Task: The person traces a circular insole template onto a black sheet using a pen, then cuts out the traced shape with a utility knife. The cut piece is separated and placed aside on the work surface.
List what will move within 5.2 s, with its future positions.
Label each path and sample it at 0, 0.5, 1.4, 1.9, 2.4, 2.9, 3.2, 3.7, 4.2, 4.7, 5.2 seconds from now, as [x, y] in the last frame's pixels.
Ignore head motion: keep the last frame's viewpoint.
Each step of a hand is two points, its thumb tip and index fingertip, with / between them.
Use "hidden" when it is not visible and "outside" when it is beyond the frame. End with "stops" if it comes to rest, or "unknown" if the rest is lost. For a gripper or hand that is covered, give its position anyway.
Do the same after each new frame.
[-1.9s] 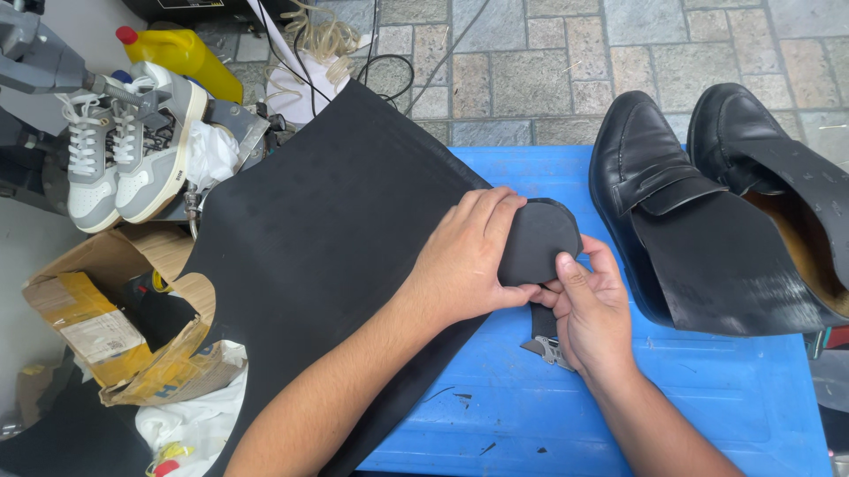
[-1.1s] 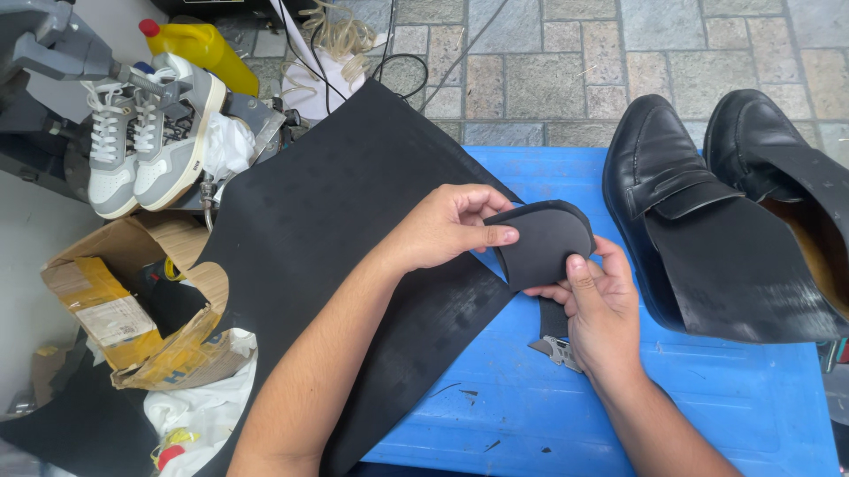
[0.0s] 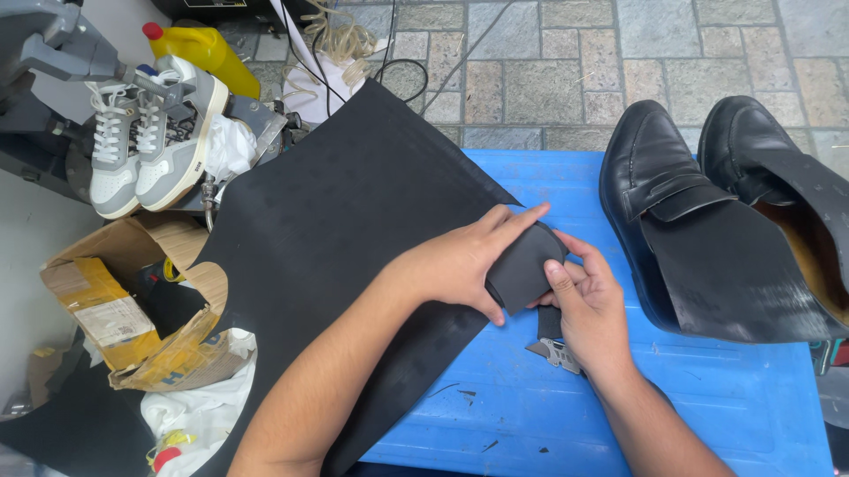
dark rounded heel template: [525, 268] [519, 272] [465, 219] [453, 197] [452, 229] [410, 250] [392, 247] [435, 270] [440, 273] stops
black cut-out heel piece: [527, 265] [526, 268] [546, 255] [554, 238] [556, 239] [532, 239] [517, 247] [498, 250] stops
large black rubber sheet: [342, 242] [342, 242] [342, 242] [336, 247] [333, 263] [327, 307] [322, 313] stops
utility knife: [565, 356] [565, 356] [565, 356] [565, 356] [565, 356] [565, 356] [565, 356] [566, 381] [555, 318] [507, 289] [493, 258]
left hand: [498, 326]/[549, 204] [497, 324]/[549, 215] [470, 262]/[458, 175] [469, 231]/[442, 170] [465, 260]/[439, 195] [424, 287]/[391, 223] [409, 281]/[379, 224] [448, 311]/[422, 241] [453, 321]/[430, 246] [440, 305]/[439, 263] [440, 303]/[425, 260]
right hand: [550, 264]/[549, 237] [563, 262]/[545, 239] [586, 261]/[591, 255] [581, 265]/[589, 228] [576, 272]/[596, 223] [548, 288]/[571, 235] [546, 294]/[561, 251] [564, 403]/[562, 349] [538, 320]/[546, 309] [498, 290]/[509, 283] [453, 263]/[495, 230]

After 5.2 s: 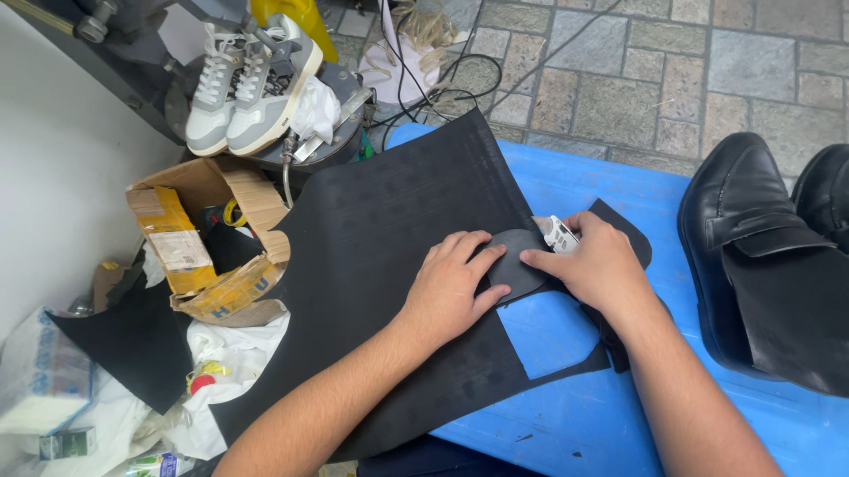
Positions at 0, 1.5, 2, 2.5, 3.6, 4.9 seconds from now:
dark rounded heel template: [515, 264] [508, 312] stops
large black rubber sheet: [398, 284] [442, 241] [453, 245] stops
utility knife: [573, 258] [568, 339] [577, 336] [566, 285] [524, 283] [540, 296]
left hand: [508, 292]/[501, 249] [376, 186]/[352, 148] [489, 355]/[514, 313] [493, 342]/[508, 311] [491, 331]/[505, 303] [502, 331]/[498, 303]
right hand: [526, 257]/[570, 234] [522, 323]/[551, 345] [531, 330]/[565, 349] [546, 289]/[541, 277] [518, 290]/[520, 283] [539, 302]/[534, 292]

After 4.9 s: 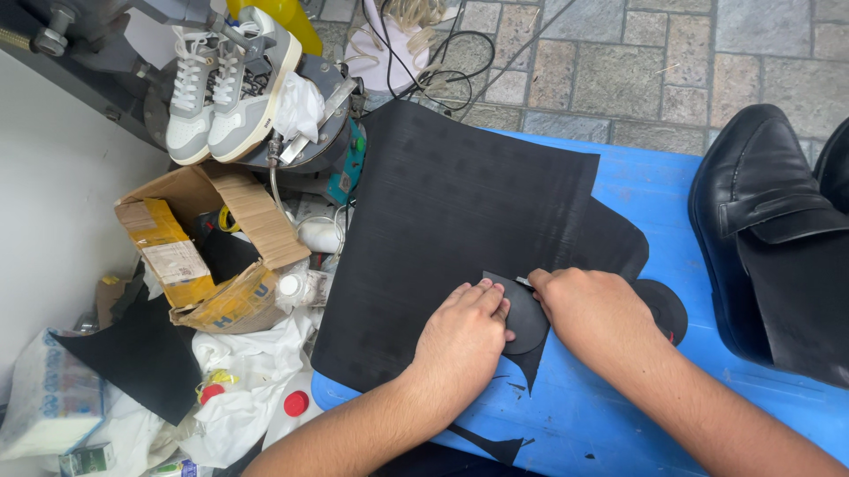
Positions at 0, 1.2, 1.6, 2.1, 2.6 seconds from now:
utility knife: [544, 291] [558, 314] [559, 322] [559, 331] [560, 335]
right hand: [543, 298]/[538, 287] [554, 322]/[563, 314] [554, 325]/[569, 330] [551, 334]/[568, 345] [553, 342]/[570, 353]

